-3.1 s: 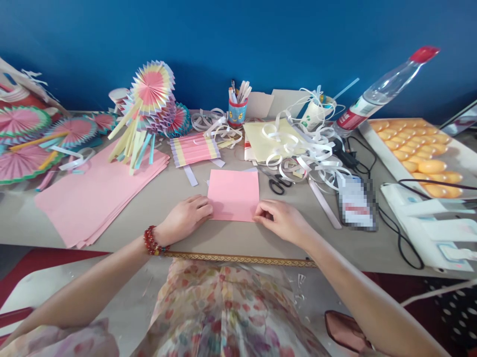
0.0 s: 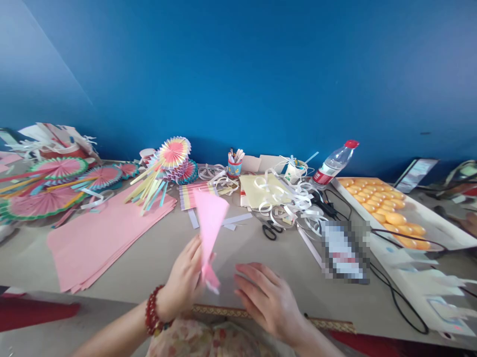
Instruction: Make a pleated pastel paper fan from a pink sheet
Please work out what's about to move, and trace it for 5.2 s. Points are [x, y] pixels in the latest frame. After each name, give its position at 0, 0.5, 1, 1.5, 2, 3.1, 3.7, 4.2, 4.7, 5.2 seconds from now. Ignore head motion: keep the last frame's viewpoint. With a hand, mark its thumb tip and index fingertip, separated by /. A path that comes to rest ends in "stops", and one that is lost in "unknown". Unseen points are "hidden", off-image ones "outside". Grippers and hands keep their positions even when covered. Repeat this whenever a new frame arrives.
pink paper sheet with pastel striped edges: [209, 230] [230, 238] [231, 238] [232, 242] [230, 242] [230, 237] stops
left hand: [212, 262]/[222, 246] [218, 257]/[228, 237] [229, 263]/[234, 253] [217, 263]/[219, 261] [213, 260]/[213, 264] [214, 251]/[210, 254] stops
right hand: [242, 290]/[235, 281] [241, 266]/[233, 260] [245, 264]/[239, 262] [250, 269]/[247, 270] [249, 264]/[248, 267] [252, 256]/[252, 260] stops

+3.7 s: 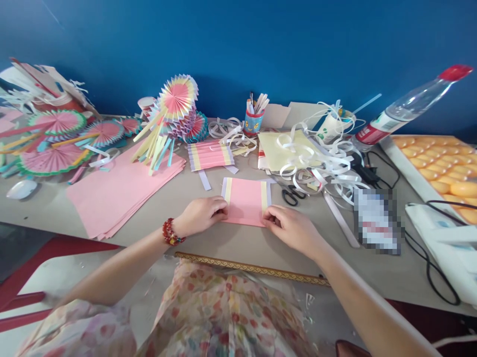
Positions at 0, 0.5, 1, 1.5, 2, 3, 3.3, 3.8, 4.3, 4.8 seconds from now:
left hand: [228, 213]/[224, 217] [227, 214]/[223, 217] [227, 214]/[223, 218] [226, 215]/[223, 218] [226, 215]/[223, 218] [226, 215]/[223, 218] [227, 214]/[223, 218] [226, 215]/[223, 217] [224, 222]/[243, 221] [232, 229]/[242, 225]
right hand: [268, 220]/[268, 224] [268, 221]/[269, 224] [268, 221]/[268, 223] [268, 221]/[268, 224] [269, 220]/[271, 225] [271, 224]/[270, 228] [271, 224]/[270, 228] [269, 224]/[266, 226] [268, 227]/[252, 224] [262, 230]/[250, 223]

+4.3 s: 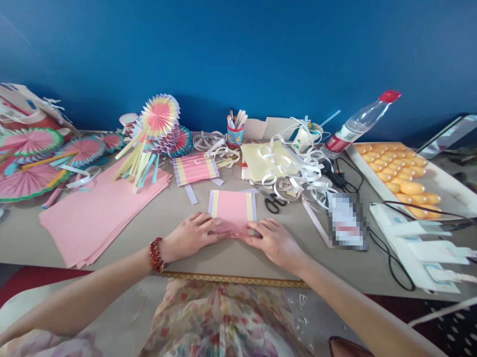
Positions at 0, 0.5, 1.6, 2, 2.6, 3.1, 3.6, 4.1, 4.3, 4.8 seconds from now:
pink paper sheet with pastel striped edges: [232, 211] [233, 212] [233, 213] [232, 213] [233, 203] [238, 190] [232, 206] [233, 214] stops
left hand: [211, 235]/[230, 233] [219, 242]/[229, 237] [210, 273]/[220, 234] [209, 268]/[216, 232] [193, 234]/[201, 222] [205, 208]/[215, 193] [228, 227]/[234, 223] [215, 232]/[218, 230] [213, 232]/[214, 233] [215, 221]/[213, 226]
right hand: [254, 237]/[238, 235] [248, 240]/[237, 234] [264, 251]/[251, 233] [265, 256]/[254, 234] [251, 230]/[246, 227] [254, 228]/[252, 211] [249, 234]/[241, 225] [253, 239]/[250, 242] [254, 238]/[251, 242] [252, 228]/[253, 231]

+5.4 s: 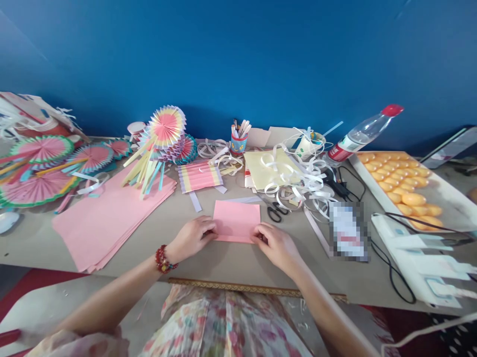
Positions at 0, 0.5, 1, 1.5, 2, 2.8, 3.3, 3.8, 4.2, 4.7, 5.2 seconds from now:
left hand: [218, 232]/[214, 238] [218, 233]/[214, 238] [217, 234]/[213, 239] [217, 234]/[213, 240] [217, 235]/[213, 240] [218, 235]/[213, 240] [217, 235]/[213, 240] [212, 234]/[213, 226] [204, 248]/[220, 228] [232, 290]/[240, 244] [231, 285]/[240, 242]
right hand: [255, 237]/[256, 240] [255, 237]/[256, 240] [255, 237]/[256, 240] [257, 238]/[257, 241] [259, 240]/[256, 242] [259, 241]/[257, 242] [258, 241]/[257, 244] [263, 242]/[255, 244] [259, 242]/[255, 240] [262, 247]/[252, 242] [261, 257]/[253, 240]

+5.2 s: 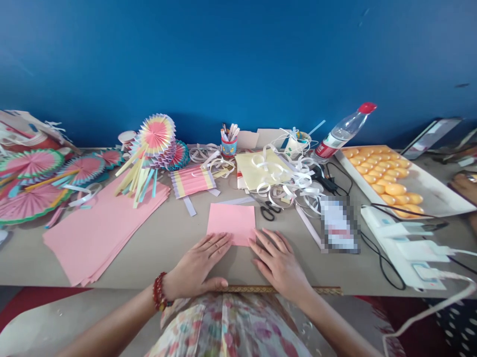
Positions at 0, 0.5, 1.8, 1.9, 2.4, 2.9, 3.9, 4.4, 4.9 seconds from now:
left hand: [228, 286]/[235, 243] [188, 248]/[198, 245] [215, 242]/[221, 236] [217, 242]/[220, 238] [213, 244]/[218, 242] [213, 238]/[215, 240] [214, 227]/[213, 230] stops
right hand: [256, 256]/[248, 240] [250, 241]/[244, 235] [253, 248]/[247, 245] [243, 260]/[243, 244] [257, 248]/[253, 251] [256, 244]/[253, 248] [252, 237]/[255, 243] stops

